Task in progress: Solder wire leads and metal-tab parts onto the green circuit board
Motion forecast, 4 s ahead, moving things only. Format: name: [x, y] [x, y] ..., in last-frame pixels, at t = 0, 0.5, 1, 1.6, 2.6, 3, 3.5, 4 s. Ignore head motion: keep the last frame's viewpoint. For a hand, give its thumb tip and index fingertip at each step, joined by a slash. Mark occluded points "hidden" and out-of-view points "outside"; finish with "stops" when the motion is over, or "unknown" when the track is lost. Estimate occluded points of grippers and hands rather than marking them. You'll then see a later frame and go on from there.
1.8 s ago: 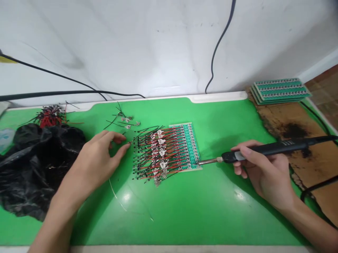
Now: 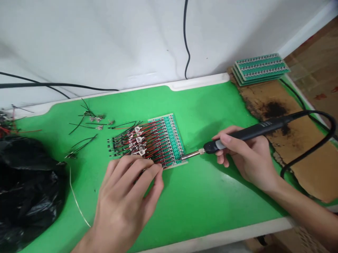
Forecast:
black soldering iron: [240, 137] [237, 136] [237, 136] [236, 135] [251, 160] [247, 156] [245, 152] [245, 151]
right hand: [218, 134]/[215, 141] [217, 134]/[214, 142] [215, 133]/[214, 142] [217, 134]/[215, 142] [224, 155]/[224, 154] [224, 152]/[222, 152] [223, 148]/[220, 151] [222, 147]/[220, 151]

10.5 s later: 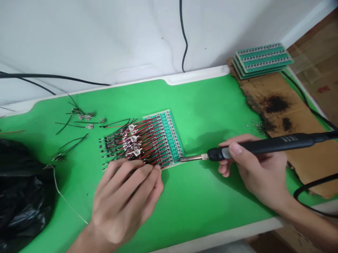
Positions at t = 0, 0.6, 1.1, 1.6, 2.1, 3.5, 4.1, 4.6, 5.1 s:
black soldering iron: [251, 148] [252, 147] [249, 146] [248, 144] [257, 148] [259, 149] [255, 149] [252, 146] [251, 145]
black wire leads with metal tabs: [69, 147] [69, 147] [69, 147] [69, 147] [69, 147] [54, 141] [69, 141] [73, 144] [73, 144]
single wire lead with metal tab: hidden hidden hidden hidden hidden [39, 150] [52, 149] [141, 169] [139, 172]
left hand: [156, 172]/[160, 175] [156, 172]/[159, 173] [157, 171]/[161, 172] [157, 172]/[160, 175] [154, 173]/[163, 168] [48, 132]/[61, 136] [35, 133]/[59, 135] [139, 172]/[148, 168] [132, 175]/[139, 168]
right hand: [227, 143]/[221, 149] [227, 141]/[220, 147] [228, 140]/[220, 147] [230, 139]/[221, 146] [242, 141]/[231, 147] [243, 143]/[229, 149] [242, 143]/[231, 147] [235, 142]/[223, 147] [234, 139]/[223, 146]

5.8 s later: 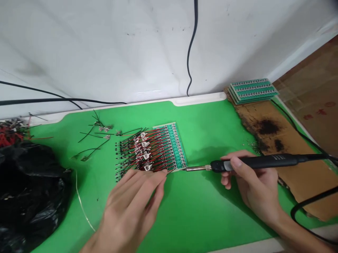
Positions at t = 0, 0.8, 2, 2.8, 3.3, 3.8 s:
left hand: [160, 182]/[168, 179] [159, 179]/[167, 175] [158, 179]/[165, 172] [158, 178]/[166, 172] [160, 177]/[167, 171] [159, 180]/[168, 171]

